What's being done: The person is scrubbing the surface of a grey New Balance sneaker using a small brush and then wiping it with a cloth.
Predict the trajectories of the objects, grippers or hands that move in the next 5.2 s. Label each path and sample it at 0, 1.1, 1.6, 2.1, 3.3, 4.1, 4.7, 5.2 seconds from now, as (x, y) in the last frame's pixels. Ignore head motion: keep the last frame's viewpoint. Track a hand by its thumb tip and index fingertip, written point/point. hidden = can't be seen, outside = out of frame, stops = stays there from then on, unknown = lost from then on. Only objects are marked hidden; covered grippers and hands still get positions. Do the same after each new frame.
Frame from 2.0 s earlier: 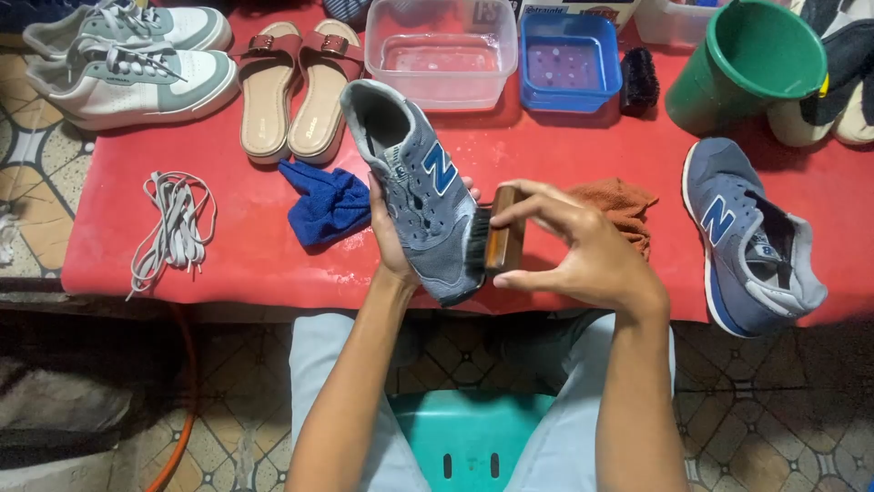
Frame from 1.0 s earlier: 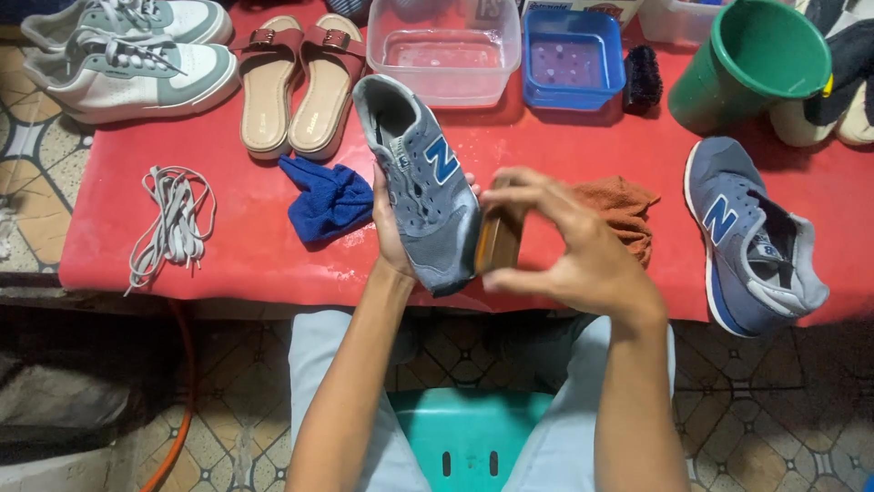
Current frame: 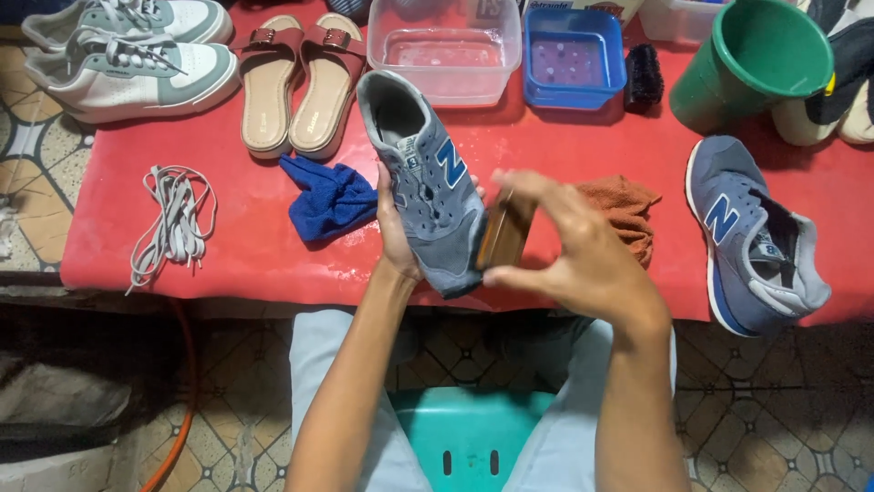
grey New Balance sneaker: (425, 184) (407, 183) (402, 186) (399, 184) (396, 187) (396, 181) (392, 182) (401, 183)
wooden shoe brush: (503, 230) (511, 221) (509, 235) (516, 217) (512, 237) (510, 224) (498, 221) (504, 187)
left hand: (382, 164)/(459, 169) (361, 177)/(436, 161) (356, 183)/(407, 151) (355, 184)/(410, 150) (354, 186)/(422, 156) (357, 191)/(404, 151) (356, 194)/(392, 154) (366, 190)/(413, 155)
right hand: (488, 286)/(495, 178) (499, 271)/(512, 164) (504, 291)/(501, 184) (495, 260)/(515, 163) (510, 287)/(502, 187) (490, 268)/(502, 173) (479, 257)/(487, 186) (480, 221)/(503, 174)

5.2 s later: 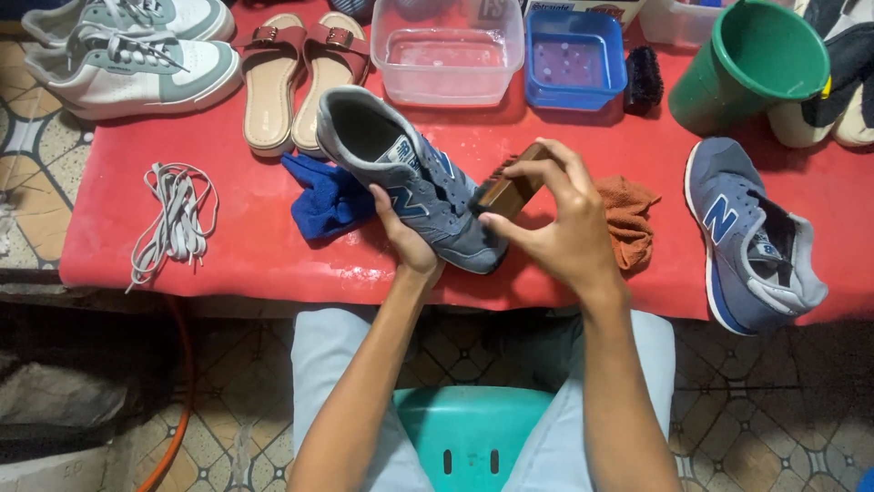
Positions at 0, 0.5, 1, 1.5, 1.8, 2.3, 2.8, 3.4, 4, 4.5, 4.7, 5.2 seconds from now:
grey New Balance sneaker: (407, 180) (405, 174) (411, 162) (415, 175) (417, 178) (429, 178) (430, 174) (425, 160) stops
wooden shoe brush: (511, 186) (505, 220) (532, 191) (533, 176) (561, 163) (564, 173) (544, 180) (520, 192) (532, 174) (521, 197) (534, 181) (522, 204)
left hand: (372, 188)/(419, 153) (382, 187)/(400, 155) (434, 176)/(411, 167) (444, 191)/(438, 179) (450, 190)/(436, 183) (460, 183)/(440, 180) (463, 171)/(452, 174) (446, 182)/(402, 171) (438, 174)/(387, 180) (431, 181)/(389, 178) (434, 177)/(391, 182) (427, 167)/(418, 178)
right hand: (486, 219)/(510, 173) (489, 254)/(497, 207) (502, 228)/(527, 173) (501, 198)/(536, 155) (531, 175)/(573, 148) (533, 191)/(563, 154) (515, 214)/(544, 163) (501, 231)/(527, 175) (506, 207)/(534, 157) (496, 232)/(521, 173) (502, 208)/(536, 154) (508, 251)/(525, 187)

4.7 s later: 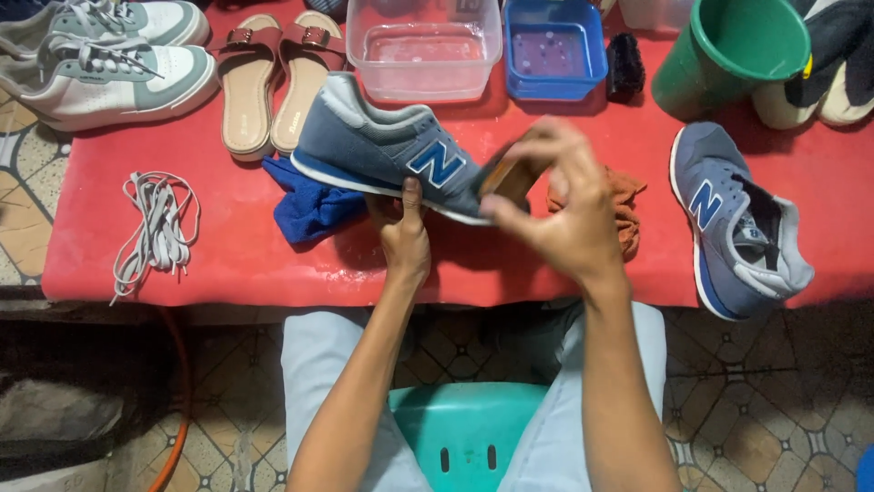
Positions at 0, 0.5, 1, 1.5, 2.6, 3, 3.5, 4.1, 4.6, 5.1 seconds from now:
grey New Balance sneaker: (402, 154) (404, 153) (406, 169) (409, 178) (399, 190) (401, 192) (385, 190) (390, 186) (387, 185) (380, 188)
wooden shoe brush: (509, 175) (500, 198) (487, 197) (487, 204) (501, 197) (506, 187) (501, 225) (493, 207) (483, 216) (467, 234)
left hand: (413, 175)/(372, 181) (404, 165)/(399, 176) (387, 164)/(425, 151) (395, 171)/(423, 164) (372, 190)/(400, 169) (365, 188)/(387, 164) (366, 192)/(389, 171) (368, 183)/(396, 169) (372, 183)/(402, 168) (367, 189)/(393, 176)
right hand: (479, 204)/(510, 147) (488, 247)/(502, 181) (471, 234)/(484, 178) (471, 239)/(484, 187) (481, 234)/(495, 160) (489, 227)/(504, 151) (489, 272)/(489, 185) (479, 246)/(490, 179) (472, 253)/(477, 198) (450, 281)/(455, 215)

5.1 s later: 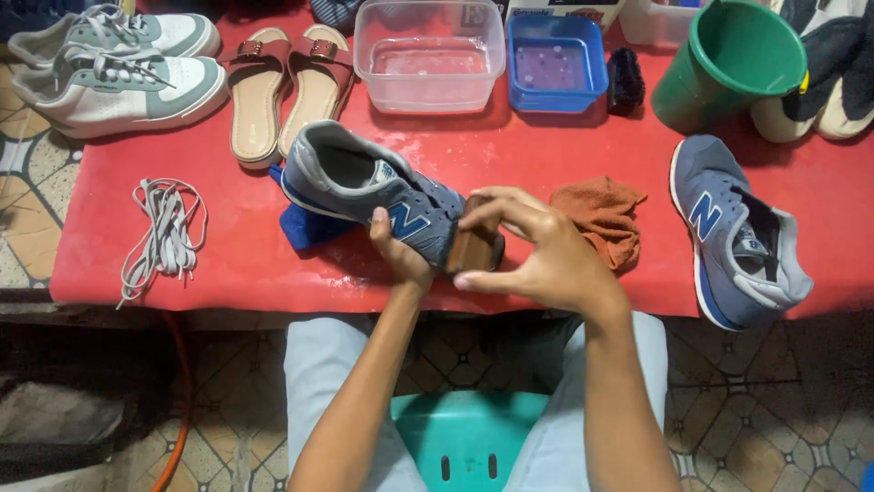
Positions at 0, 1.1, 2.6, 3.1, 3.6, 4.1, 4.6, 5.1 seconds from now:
grey New Balance sneaker: (386, 197) (392, 202) (415, 208) (409, 202) (405, 199) (392, 191) (419, 186) (401, 192)
wooden shoe brush: (471, 242) (512, 234) (496, 234) (491, 247) (489, 223) (484, 225) (525, 185) (534, 173)
left hand: (374, 198)/(399, 185) (368, 200)/(395, 179) (379, 192)/(417, 163) (386, 190)/(408, 162) (378, 192)/(411, 166) (384, 192)/(411, 177) (465, 199)/(437, 188) (457, 175)/(411, 180)
right hand: (455, 287)/(460, 223) (504, 269)/(503, 211) (489, 280)/(484, 198) (479, 293)/(476, 212) (473, 259)/(484, 191) (463, 258)/(475, 185) (508, 200)/(536, 154) (505, 194)/(542, 148)

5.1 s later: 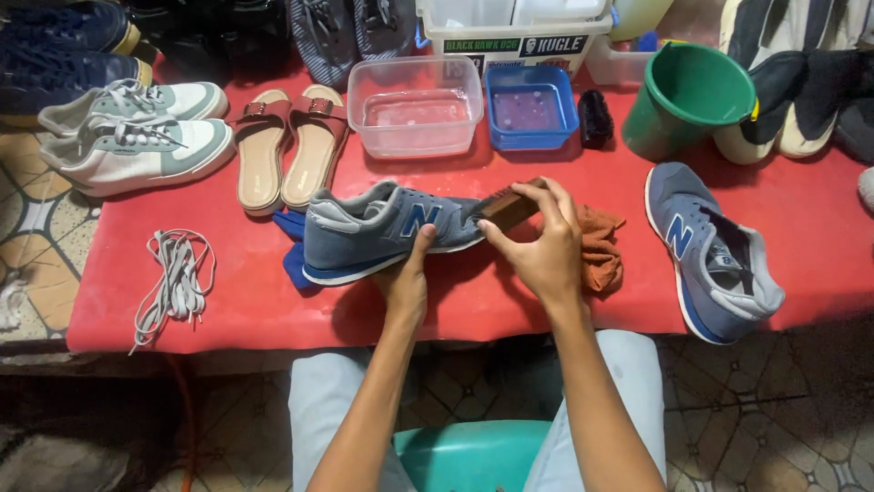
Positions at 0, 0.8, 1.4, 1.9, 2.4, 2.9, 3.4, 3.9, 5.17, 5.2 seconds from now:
wooden shoe brush: (509, 208) (496, 222) (502, 227) (485, 220) (501, 209) (494, 211) (482, 223) (479, 227) (476, 248) (468, 262)
left hand: (440, 213)/(400, 219) (436, 218)/(401, 215) (428, 223)/(408, 219) (418, 223)/(399, 220) (405, 233)/(390, 228) (386, 214)/(391, 232) (394, 219)/(387, 223) (402, 215)/(398, 210) (363, 233)/(373, 211) (363, 234)/(376, 210)
right hand: (485, 228)/(515, 186) (476, 244)/(493, 201) (483, 248)/(496, 207) (464, 249)/(485, 200) (476, 231)/(503, 190) (468, 234)/(498, 194) (456, 238)/(481, 201) (459, 254)/(479, 208) (464, 283)/(467, 233) (461, 290)/(462, 238)

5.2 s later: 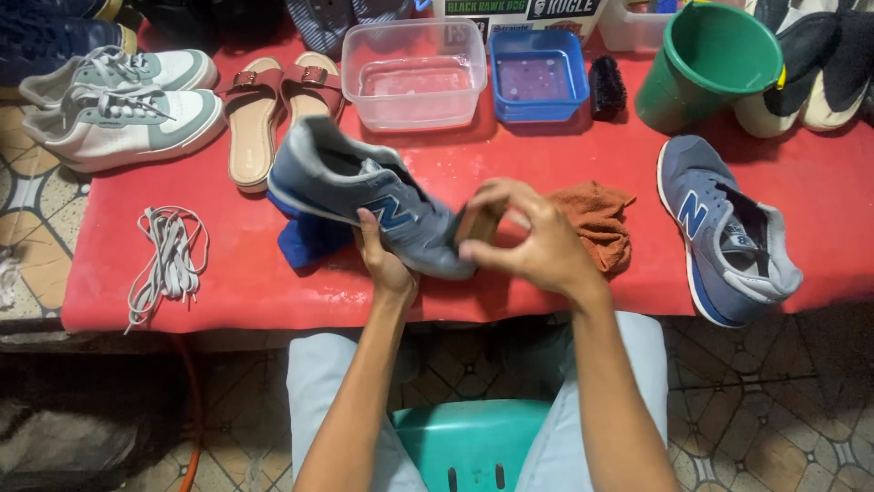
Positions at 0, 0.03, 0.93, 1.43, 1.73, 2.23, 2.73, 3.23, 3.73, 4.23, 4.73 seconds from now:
grey New Balance sneaker: (371, 201) (373, 201) (393, 213) (398, 214) (403, 215) (400, 218) (400, 217) (398, 210) (387, 207) (376, 205) (373, 207)
wooden shoe brush: (477, 227) (467, 242) (464, 237) (467, 223) (470, 221) (467, 233) (470, 234) (472, 228) (469, 235) (460, 251) (449, 245)
left hand: (359, 210)/(369, 187) (359, 211)/(373, 186) (372, 205)/(403, 178) (370, 205)/(402, 177) (375, 206)/(407, 179) (374, 201)/(403, 179) (371, 198)/(405, 178) (372, 207)/(405, 179) (365, 212)/(387, 179) (354, 217)/(363, 186) (351, 216)/(370, 181)
right hand: (463, 263)/(468, 210) (460, 271)/(462, 216) (461, 277)/(462, 216) (455, 252)/(466, 202) (452, 245)/(467, 196) (460, 276)/(460, 213) (461, 273)/(464, 213) (458, 255)/(471, 205) (455, 264)/(463, 216) (456, 288)/(455, 228) (441, 276)/(445, 221)

